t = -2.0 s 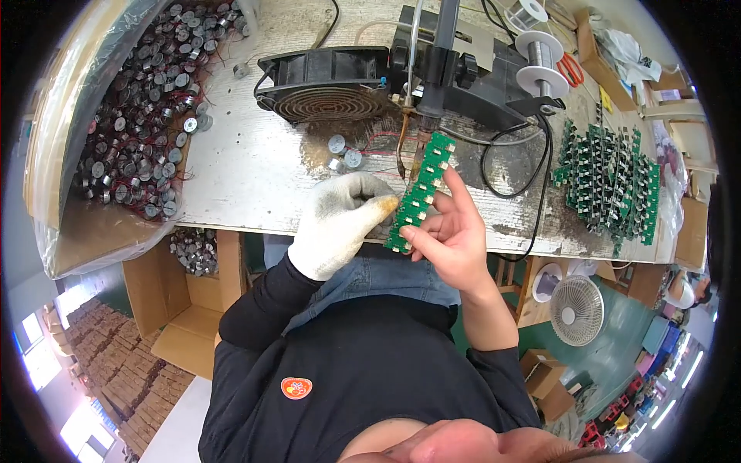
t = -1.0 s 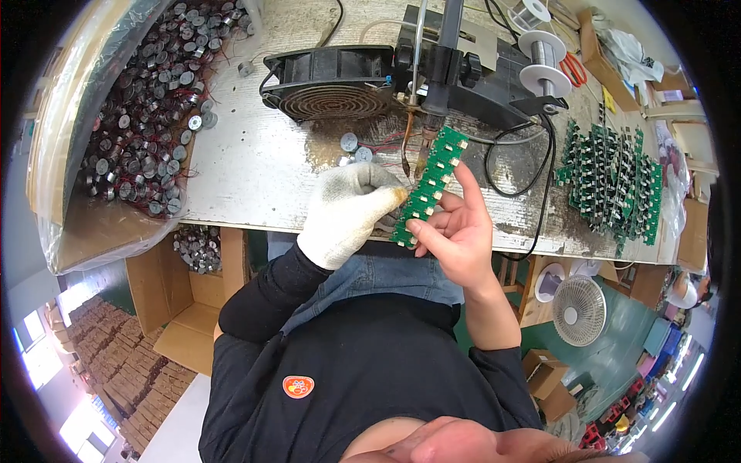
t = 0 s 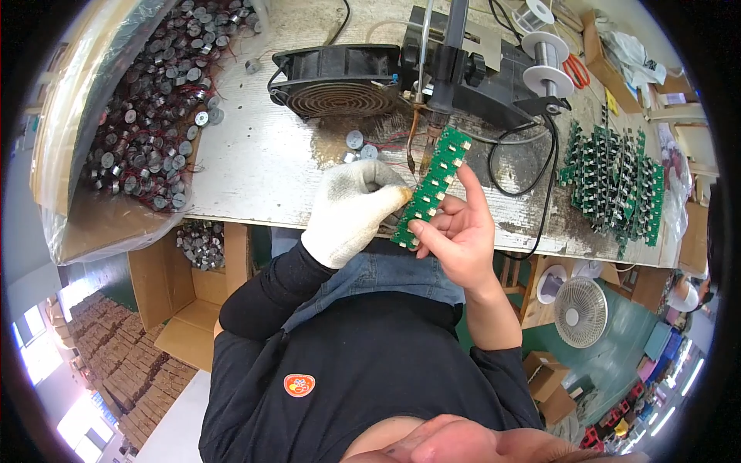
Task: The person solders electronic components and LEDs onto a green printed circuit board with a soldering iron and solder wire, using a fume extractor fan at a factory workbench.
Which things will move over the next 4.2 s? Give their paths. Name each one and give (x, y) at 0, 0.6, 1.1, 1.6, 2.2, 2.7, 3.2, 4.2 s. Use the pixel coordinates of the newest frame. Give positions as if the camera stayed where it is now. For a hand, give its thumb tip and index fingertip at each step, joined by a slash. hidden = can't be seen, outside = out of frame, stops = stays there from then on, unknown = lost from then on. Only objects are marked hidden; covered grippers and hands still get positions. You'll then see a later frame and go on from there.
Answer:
green circuit board strip: (432, 188) (442, 183) (445, 182) (442, 176) (437, 175) (440, 169) (441, 166) hidden
left hand: (402, 191)/(401, 191) (278, 137)/(269, 124) (265, 52)/(265, 41) (239, 131)/(246, 125) (393, 194)/(396, 195) (403, 191)/(400, 195) stops
right hand: (419, 226)/(454, 160) (431, 214)/(463, 159) (432, 212)/(464, 158) (426, 217)/(462, 155) (424, 221)/(449, 165) (424, 217)/(452, 155) (424, 215)/(456, 153) unknown

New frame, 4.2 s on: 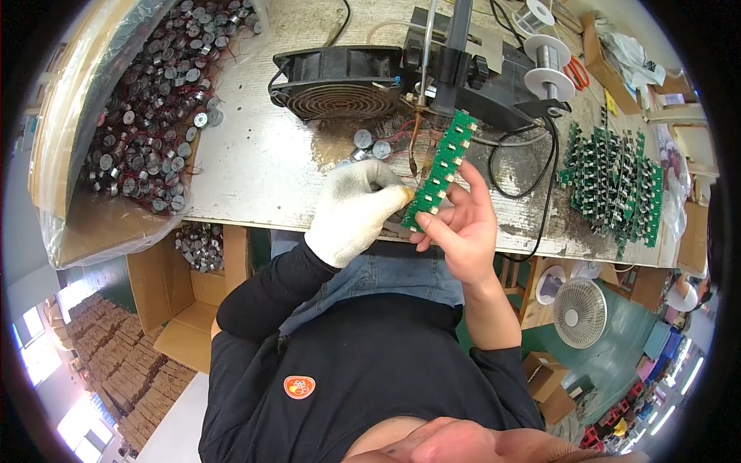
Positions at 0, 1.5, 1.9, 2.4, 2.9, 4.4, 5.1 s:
green circuit board strip: hidden (440, 176) (441, 175) (454, 171) (448, 168) (450, 170) (446, 160)
left hand: (404, 195)/(402, 196) (403, 186)/(405, 189) (401, 185)/(403, 191) (308, 161)/(297, 141) (247, 130)/(232, 136) (249, 143)/(243, 139) (383, 203)/(387, 191)

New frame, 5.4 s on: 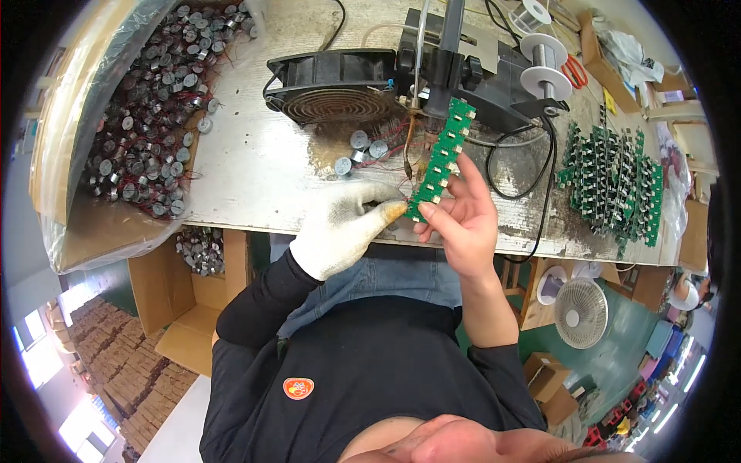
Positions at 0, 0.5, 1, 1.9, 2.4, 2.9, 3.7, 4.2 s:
round silver component with wires: (359, 140) (364, 136) (372, 134) stops
round silver component with wires: (379, 148) (384, 143) (394, 137) stops
left hand: (397, 207)/(400, 202) (397, 199)/(394, 207) (400, 198)/(398, 204) (400, 193)/(398, 203) (402, 192)/(400, 202) (295, 171)/(281, 153) (230, 155)/(223, 149) (322, 178)/(327, 169)
right hand: (428, 209)/(454, 151) (429, 206)/(457, 148) (431, 206)/(459, 146) (427, 211)/(455, 152) (428, 210)/(456, 152) (439, 198)/(467, 153) (438, 197)/(464, 151) (427, 209)/(462, 150)

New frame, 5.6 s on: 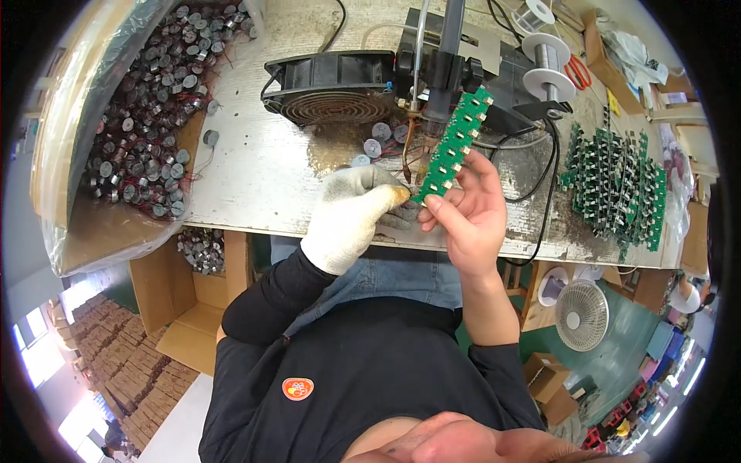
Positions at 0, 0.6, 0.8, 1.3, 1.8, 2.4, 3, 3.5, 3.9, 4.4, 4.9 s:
green circuit board strip: (454, 147) (451, 152) (452, 151) (454, 149) (459, 165) (512, 278) (523, 185) (516, 172) (533, 175) (533, 172) (545, 169)
left hand: (396, 190)/(403, 201) (398, 197)/(400, 202) (397, 197)/(398, 202) (400, 196)/(402, 204) (397, 215)/(393, 211) (507, 277)/(514, 260) (522, 195)/(530, 181) (535, 195)/(536, 178) (543, 188)/(537, 155) (551, 188)/(553, 170) (555, 188)/(553, 166)
right hand: (435, 199)/(460, 150) (431, 204)/(456, 153) (430, 205)/(456, 153) (432, 205)/(458, 152) (433, 216)/(455, 165) (552, 294)/(569, 267) (552, 166)/(542, 170) (555, 171)/(547, 177) (587, 186)/(551, 167) (563, 174)/(556, 169) (572, 166)/(555, 151)

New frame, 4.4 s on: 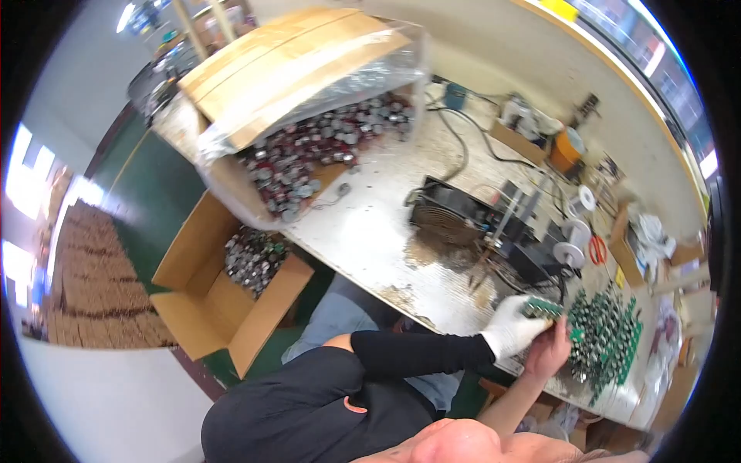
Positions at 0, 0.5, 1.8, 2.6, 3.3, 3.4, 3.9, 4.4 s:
green circuit board strip: (542, 309) (552, 308) (558, 318) (282, 295) (220, 299) stops
left hand: (550, 324)/(555, 313) (553, 325)/(556, 312) (554, 336)/(554, 318) (314, 305)/(315, 288) (263, 271)/(260, 269) (323, 277)/(319, 260) (344, 195)/(339, 184) (355, 208)/(354, 197)
right hand: (562, 322)/(558, 317) (570, 318)/(561, 305) (568, 326)/(562, 310) (550, 348)/(547, 326) (535, 341)/(533, 338) (532, 339)/(530, 337) (538, 365)/(542, 364) (605, 348)/(620, 350)

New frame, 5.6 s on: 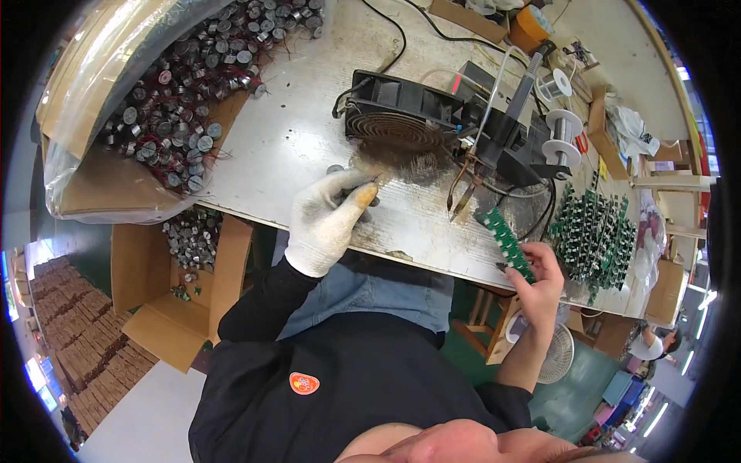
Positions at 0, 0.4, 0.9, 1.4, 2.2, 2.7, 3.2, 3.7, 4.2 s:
green circuit board strip: (507, 245) (530, 262) (524, 246) (432, 258) (432, 257) (430, 259) (432, 259) (434, 257) (450, 243)
round silver component with wires: (335, 171) (349, 168) (360, 182) (371, 193) (373, 192) (373, 193) (375, 192) (384, 192) (393, 193)
left hand: (372, 192)/(373, 181) (390, 206)/(387, 198) (410, 215)/(408, 215) (428, 223)/(423, 227) (431, 221)/(425, 225) (431, 221)/(423, 224) (435, 220)/(428, 224) (418, 229)/(413, 203) (273, 92)/(254, 85)
right hand: (512, 272)/(523, 249) (532, 278)/(549, 258) (524, 250)/(550, 234) (436, 262)/(447, 237) (435, 261)/(447, 237) (431, 265)/(442, 239) (434, 265)/(446, 240) (439, 261)/(450, 233) (449, 247)/(462, 214)

